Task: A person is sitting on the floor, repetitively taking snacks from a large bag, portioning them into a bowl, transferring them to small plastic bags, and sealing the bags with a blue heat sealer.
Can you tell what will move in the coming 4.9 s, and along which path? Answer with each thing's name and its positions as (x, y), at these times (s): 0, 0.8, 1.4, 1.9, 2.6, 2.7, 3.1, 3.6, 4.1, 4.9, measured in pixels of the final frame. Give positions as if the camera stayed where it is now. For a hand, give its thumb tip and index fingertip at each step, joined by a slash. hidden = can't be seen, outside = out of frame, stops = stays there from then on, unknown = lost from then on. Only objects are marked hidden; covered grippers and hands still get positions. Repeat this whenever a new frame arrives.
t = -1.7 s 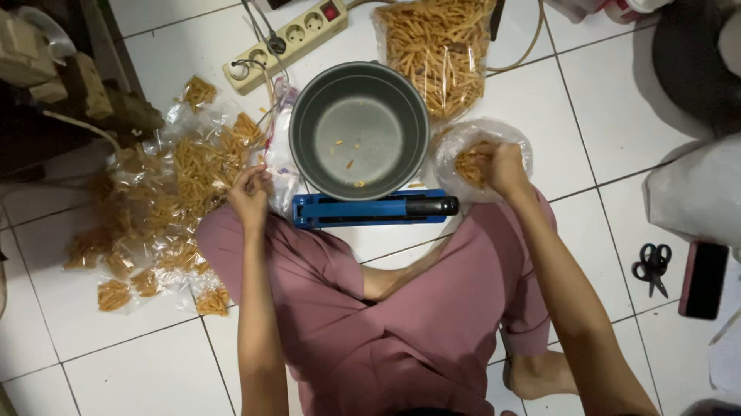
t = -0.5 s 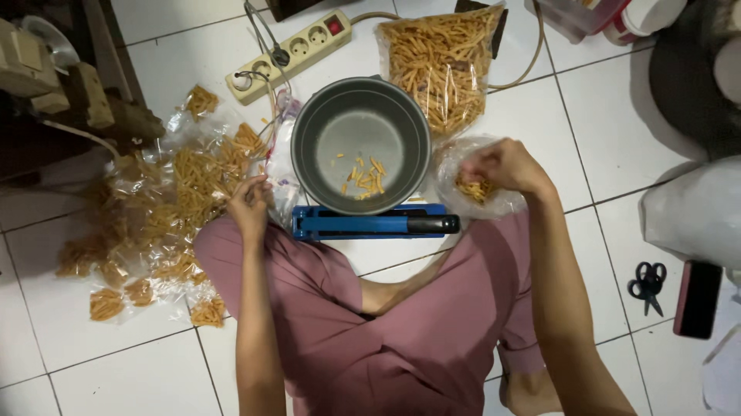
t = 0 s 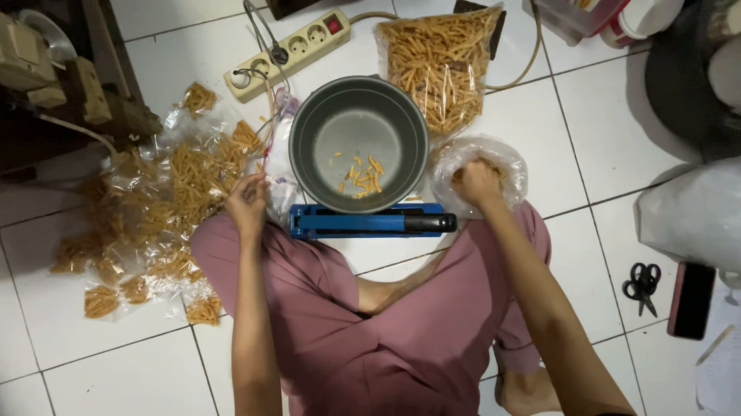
small clear plastic bag: (259, 184) (259, 181) (259, 181) (259, 182) (259, 183) (260, 183) (260, 183) (252, 181) (354, 182) (357, 196)
handful of orange snack sticks: hidden (470, 179) (489, 173) (379, 163) (377, 164) (377, 164) (377, 168) (360, 177) stops
left hand: (263, 181)/(263, 174) (262, 181)/(264, 174) (263, 181)/(263, 174) (266, 181)/(264, 174) (265, 180)/(263, 174) (265, 180)/(263, 173) (265, 180)/(262, 173) (257, 177)/(255, 172) (353, 175)/(345, 158) (363, 203)/(354, 200)
right hand: (451, 188)/(466, 181) (458, 178)/(459, 171) (478, 187)/(475, 171) (380, 175)/(377, 160) (376, 177)/(374, 161) (377, 173)/(373, 159) (385, 166)/(380, 157) (472, 187)/(467, 170) (368, 185)/(358, 136) (357, 207)/(358, 176)

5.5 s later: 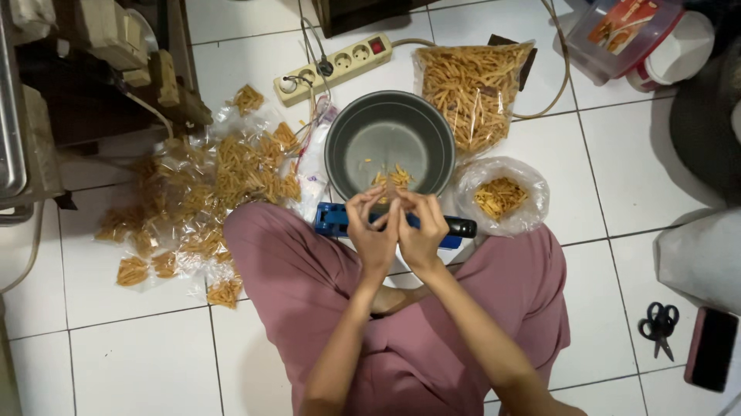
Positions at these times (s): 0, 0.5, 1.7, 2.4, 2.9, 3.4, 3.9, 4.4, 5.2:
small clear plastic bag: (390, 199) (388, 210) (389, 201) (377, 200) (375, 202) (349, 199) (353, 191) (376, 170) (379, 168)
pinch of orange snack sticks: hidden hidden hidden hidden hidden hidden (397, 177) (412, 136) (394, 149)
left hand: (398, 201)/(373, 200) (402, 220)/(376, 183) (379, 209)/(378, 219) (388, 210)/(377, 193) (391, 214)/(378, 196) (364, 202)/(349, 184) (373, 194)/(362, 179) (397, 176)/(388, 160) (400, 176)/(393, 159)
right hand: (399, 197)/(398, 193) (396, 200)/(406, 190) (407, 194)/(404, 186) (406, 171)/(411, 165) (380, 199)/(390, 201) (399, 186)/(399, 167) (401, 180)/(397, 178) (413, 131)/(418, 113) (395, 143)/(391, 138)

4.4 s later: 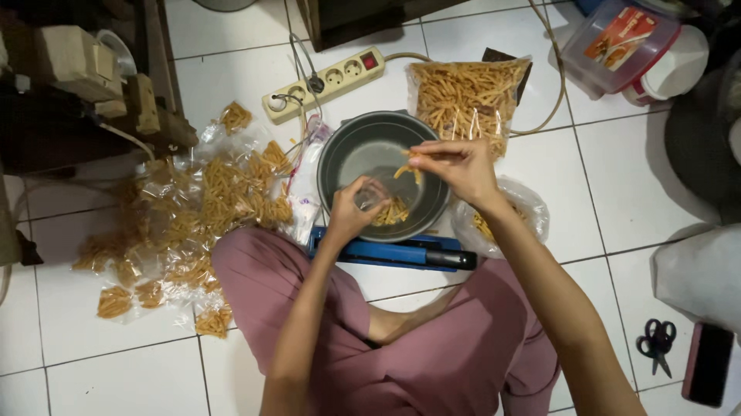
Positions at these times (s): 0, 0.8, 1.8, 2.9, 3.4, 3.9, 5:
small clear plastic bag: (370, 198) (374, 196) (378, 194) (348, 192) (353, 194) (363, 196) (354, 197)
pinch of orange snack sticks: (409, 169) (391, 186) (393, 184) hidden hidden hidden hidden
long orange snack sticks: hidden hidden hidden hidden (393, 190) (416, 161) hidden
left hand: (392, 204)/(383, 187) (396, 204)/(388, 186) (399, 205)/(393, 183) (368, 195)/(350, 168) (374, 201)/(362, 181) (381, 209)/(374, 185) (374, 206)/(358, 169)
right hand: (410, 164)/(415, 145) (391, 179)/(388, 174) (394, 188)/(392, 184) (374, 205)/(380, 186) (393, 197)/(389, 187) (421, 145)/(430, 124) (397, 184)/(393, 176)

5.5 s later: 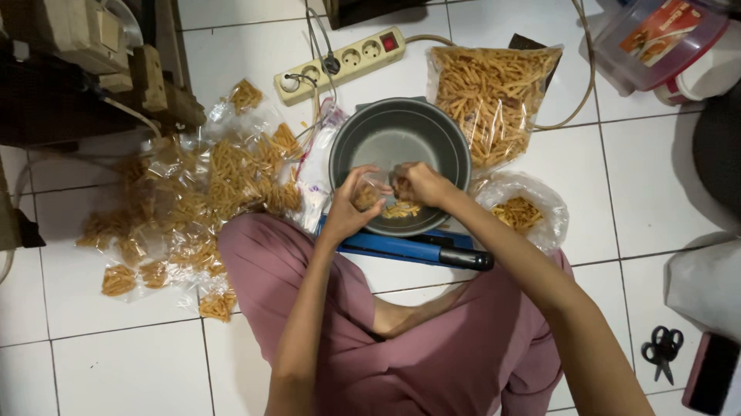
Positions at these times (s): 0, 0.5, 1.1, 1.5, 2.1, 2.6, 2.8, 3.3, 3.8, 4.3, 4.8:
small clear plastic bag: (369, 192) (372, 192) (374, 193) (387, 192) (389, 194) (386, 194) (383, 191) (369, 181) (370, 186) (387, 188) (386, 189)
orange snack stick: hidden hidden (415, 187) (410, 169) hidden hidden hidden hidden hidden hidden hidden
curved orange snack stick: hidden hidden hidden hidden hidden hidden hidden hidden (407, 187) (416, 179) (428, 161)
left hand: (385, 202)/(381, 166) (385, 202)/(384, 170) (389, 204)/(388, 172) (409, 209)/(400, 173) (409, 205)/(405, 169) (408, 202)/(410, 175) (398, 200)/(397, 179) (386, 190)/(377, 174) (389, 195)/(384, 179) (394, 199)/(390, 178) (398, 201)/(395, 180)
right hand: (400, 197)/(398, 185) (406, 194)/(405, 184) (411, 193)/(412, 184) (415, 168)/(416, 154) (398, 189)/(398, 191) (404, 189)/(415, 189) (397, 190)/(407, 188) (404, 220)/(404, 196) (416, 198)/(412, 189) (433, 190)/(429, 186) (439, 176)/(427, 161)

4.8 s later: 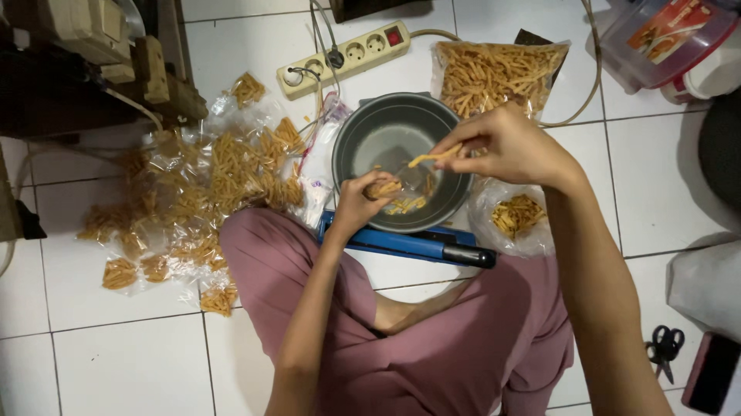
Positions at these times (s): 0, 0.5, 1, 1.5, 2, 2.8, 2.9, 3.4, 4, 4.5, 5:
small clear plastic bag: (388, 185) (389, 184) (391, 188) (392, 186) (380, 180) (380, 181) (382, 182) (374, 177) (377, 178) (381, 184) (393, 185)
curved orange snack stick: (432, 156) (413, 168) hidden hidden hidden hidden hidden hidden hidden hidden hidden
orange snack stick: hidden hidden hidden hidden hidden hidden hidden hidden hidden (441, 163) (412, 185)
left hand: (400, 197)/(397, 176) (405, 197)/(400, 178) (404, 196)/(405, 176) (408, 195)/(403, 175) (398, 192)/(391, 172) (400, 190)/(393, 164) (402, 192)/(395, 166) (391, 184)/(383, 164) (394, 186)/(385, 163) (397, 195)/(393, 172) (407, 199)/(406, 175)
right hand: (443, 172)/(431, 157) (424, 178)/(415, 167) (413, 187)/(419, 191) (412, 177)/(409, 181) (417, 169)/(416, 157) (413, 159)/(411, 154) (404, 165)/(406, 161) (414, 204)/(417, 184) (409, 207)/(414, 201) (453, 181)/(453, 164) (425, 194)/(425, 187)

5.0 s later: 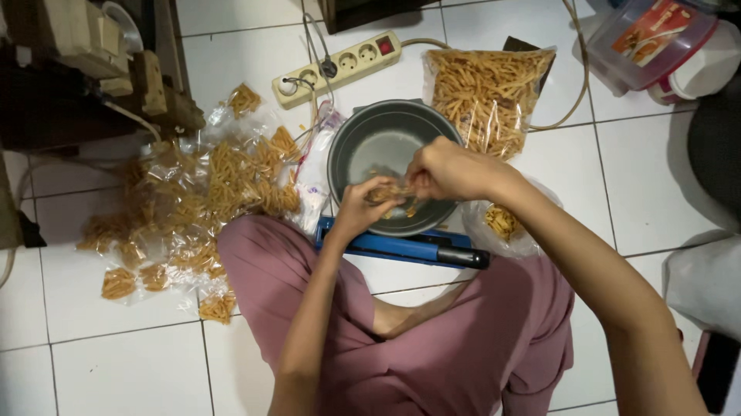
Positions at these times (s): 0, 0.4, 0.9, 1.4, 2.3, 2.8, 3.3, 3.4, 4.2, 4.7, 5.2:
small clear plastic bag: (386, 191) (382, 185) (381, 181) (379, 181) (379, 182) (378, 180) (359, 185) (353, 182) (348, 182) (365, 188) (376, 190)
left hand: (400, 204)/(398, 181) (402, 198)/(395, 173) (386, 184)/(390, 168) (381, 168)/(386, 161) (383, 168)/(387, 168) (395, 186)/(386, 158) (360, 177)/(357, 169) (352, 173)/(350, 166) (364, 186)/(357, 173) (380, 193)/(375, 172) (391, 199)/(388, 180)
right hand: (417, 198)/(416, 192) (397, 178)/(395, 182) (401, 181)/(406, 175) (387, 186)/(390, 169) (393, 181)/(398, 177) (404, 185)/(405, 185) (402, 165)/(397, 158) (394, 197)/(381, 176) (385, 218)/(386, 206) (424, 184)/(418, 170) (428, 188)/(423, 181)

